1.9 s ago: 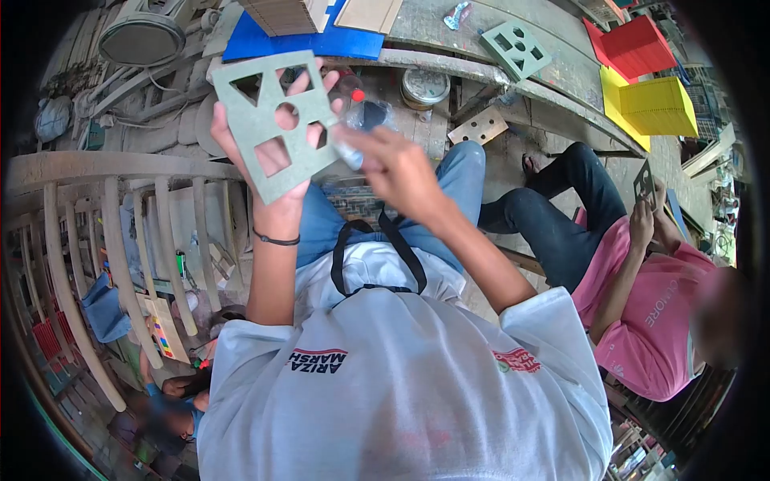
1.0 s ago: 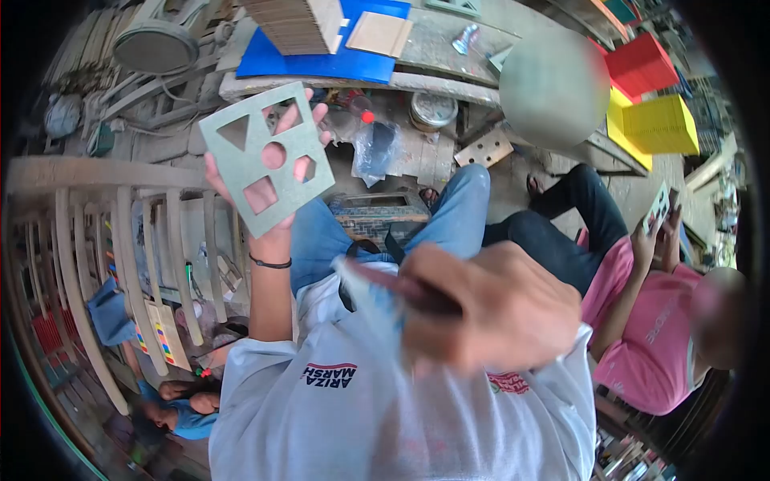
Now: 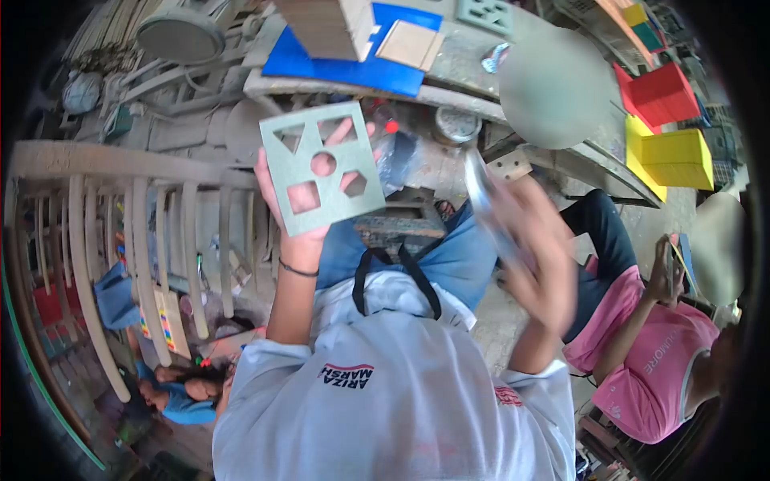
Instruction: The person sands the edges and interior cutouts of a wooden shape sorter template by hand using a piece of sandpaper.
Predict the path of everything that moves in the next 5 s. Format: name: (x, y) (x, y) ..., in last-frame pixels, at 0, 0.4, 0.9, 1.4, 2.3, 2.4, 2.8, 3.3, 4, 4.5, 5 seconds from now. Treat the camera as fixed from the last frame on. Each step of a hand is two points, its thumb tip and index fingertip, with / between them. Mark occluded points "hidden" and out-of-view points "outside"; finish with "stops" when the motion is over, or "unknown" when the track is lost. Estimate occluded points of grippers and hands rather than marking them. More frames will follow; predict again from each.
green shape sorter template: (322, 166) (384, 186) (395, 194) (384, 217) (477, 202) (477, 205) (465, 200) (463, 165) (410, 150) (437, 159) (437, 156)
folded sandpaper: (491, 210) (449, 185) (470, 194) (457, 212) (537, 207) (537, 206) (522, 198) (525, 180) (507, 141) (526, 136) (532, 146)
left hand: (253, 151)/(321, 108) (337, 154)/(351, 153) (344, 163)/(351, 162) (377, 207)/(337, 147) (558, 425)/(580, 403) (558, 408)/(576, 386) (540, 361)/(541, 348) (444, 166)/(420, 105) (337, 129)/(434, 110) (380, 138)/(402, 132) (385, 131)/(381, 114)
right hand: (481, 236)/(482, 190) (428, 180)/(437, 155) (455, 191)/(451, 162) (427, 207)/(436, 167) (518, 196)/(527, 177) (515, 195)/(522, 176) (505, 197)/(513, 177) (497, 167)/(509, 138) (474, 137)/(499, 106) (496, 129)/(515, 106) (495, 138)/(522, 115)

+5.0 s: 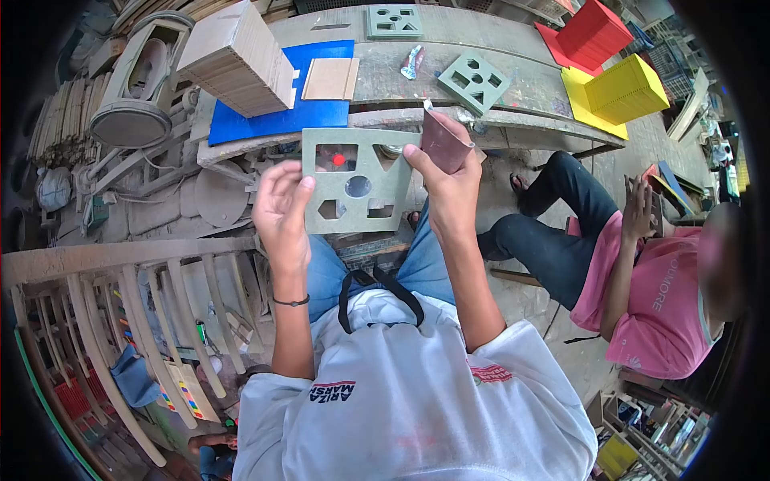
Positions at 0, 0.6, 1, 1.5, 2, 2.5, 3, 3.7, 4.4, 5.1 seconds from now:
green shape sorter template: (357, 184) (349, 187) (355, 189) (333, 184) (339, 189) (323, 195) (314, 200) (306, 207) (312, 224) (309, 245)
folded sandpaper: (444, 142) (438, 149) (397, 148) (350, 169) (357, 172) (363, 162) (401, 157) (382, 153) (382, 172) (379, 220)
left hand: (306, 177)/(300, 163) (300, 168)/(296, 150) (381, 196)/(323, 137) (290, 176)/(327, 136) (284, 185)/(334, 152) (248, 195)/(309, 152) (312, 228)/(327, 157) (288, 243)/(323, 164) (298, 267)/(328, 188) (306, 287)/(318, 181)
right hand: (405, 149)/(427, 116) (397, 159)/(418, 123) (359, 163)/(375, 123) (355, 196)/(335, 156) (363, 178)/(333, 152) (386, 173)/(350, 147) (387, 168)/(378, 139) (382, 171)/(359, 136) (406, 182)/(362, 164) (401, 206)/(363, 199)

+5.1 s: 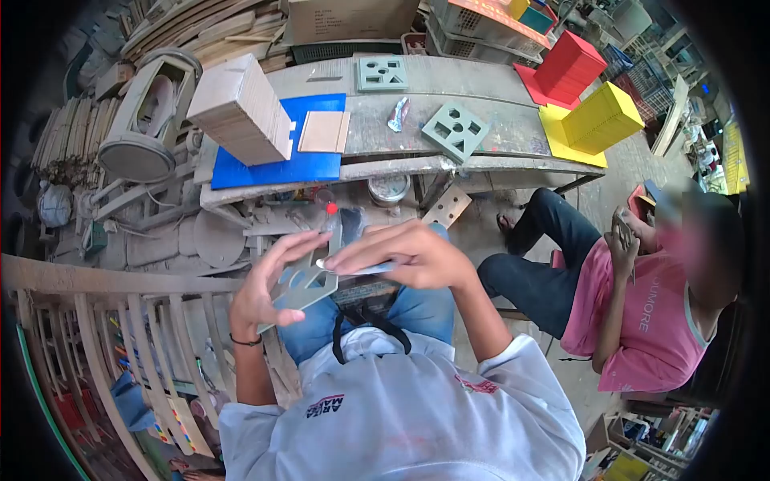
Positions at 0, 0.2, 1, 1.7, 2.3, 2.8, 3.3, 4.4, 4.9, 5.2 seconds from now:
green shape sorter template: (306, 286) (310, 280) (343, 285) (347, 276) (327, 277) (323, 270) (333, 239) (298, 266) (294, 267) (300, 263)
folded sandpaper: (365, 266) (376, 219) (371, 238) (352, 221) (377, 215) (379, 206) (310, 262) (340, 208) (302, 241) (289, 251)
left hand: (303, 322)/(313, 231) (311, 320)/(322, 251) (338, 332)/(355, 272) (329, 278)/(336, 262) (288, 270)/(297, 280) (279, 269)/(292, 267) (301, 254)/(305, 240) (250, 264)/(274, 258) (256, 249)/(278, 251) (258, 249)/(274, 253)
right hand: (383, 253)/(350, 247) (376, 234)/(357, 214) (364, 237)/(356, 228) (348, 250)/(345, 241) (370, 245)/(367, 238) (374, 232)/(373, 224) (324, 277)/(298, 249) (349, 222)/(332, 194) (322, 251)/(295, 235) (326, 259)/(286, 241)

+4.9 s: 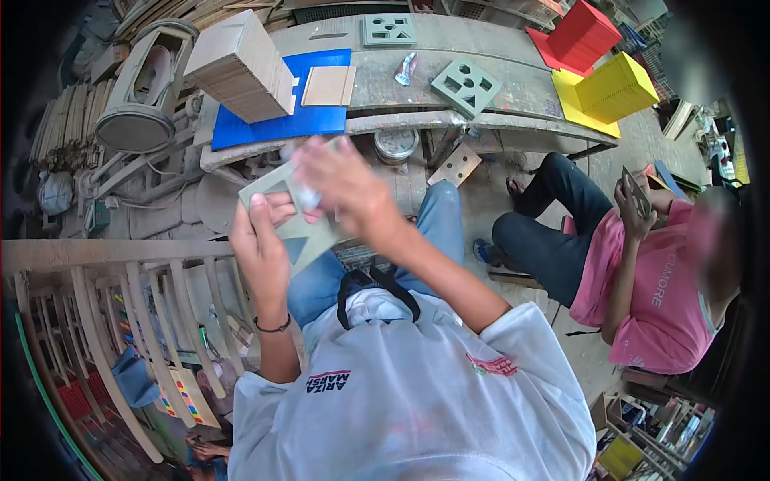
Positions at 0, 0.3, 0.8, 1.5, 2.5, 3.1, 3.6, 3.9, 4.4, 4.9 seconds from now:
green shape sorter template: (295, 214) (302, 210) (302, 196) (287, 206) (295, 209) (324, 224) (350, 236) (356, 240) (343, 242) (314, 230)
folded sandpaper: (304, 186) (290, 195) (281, 238) (328, 188) (402, 135) (381, 186) (377, 199) (364, 194) (389, 169) (329, 202)
left hand: (253, 195)/(278, 198) (256, 195)/(274, 201) (292, 221)/(282, 204) (281, 238)/(272, 230) (285, 240)/(276, 240) (251, 213)/(266, 195) (315, 221)/(313, 230) (342, 235)/(352, 231) (324, 245)/(331, 227) (325, 223)/(320, 188)
right hand: (325, 198)/(296, 178) (330, 206)/(286, 183) (313, 252)/(269, 232) (362, 190)/(318, 174) (414, 152)/(401, 104) (365, 199)/(348, 176) (371, 211)/(352, 198) (361, 220)/(340, 204) (387, 206)/(366, 176) (357, 216)/(322, 192)

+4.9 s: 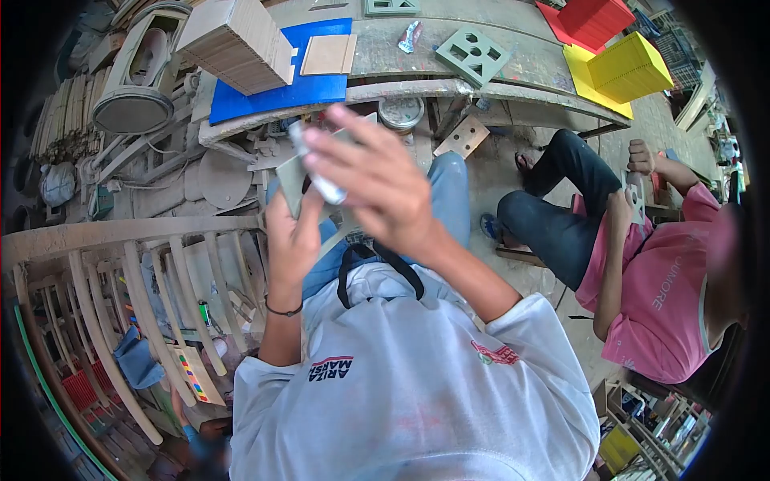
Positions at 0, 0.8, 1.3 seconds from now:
green shape sorter template: (307, 198) (315, 168) (287, 190)
folded sandpaper: (318, 166) (280, 190) (358, 110)
left hand: (317, 190)/(313, 154) (297, 185)/(303, 165) (267, 187)/(279, 156)
right hand: (350, 181)/(309, 154) (319, 196)/(266, 176) (385, 126)/(350, 102)

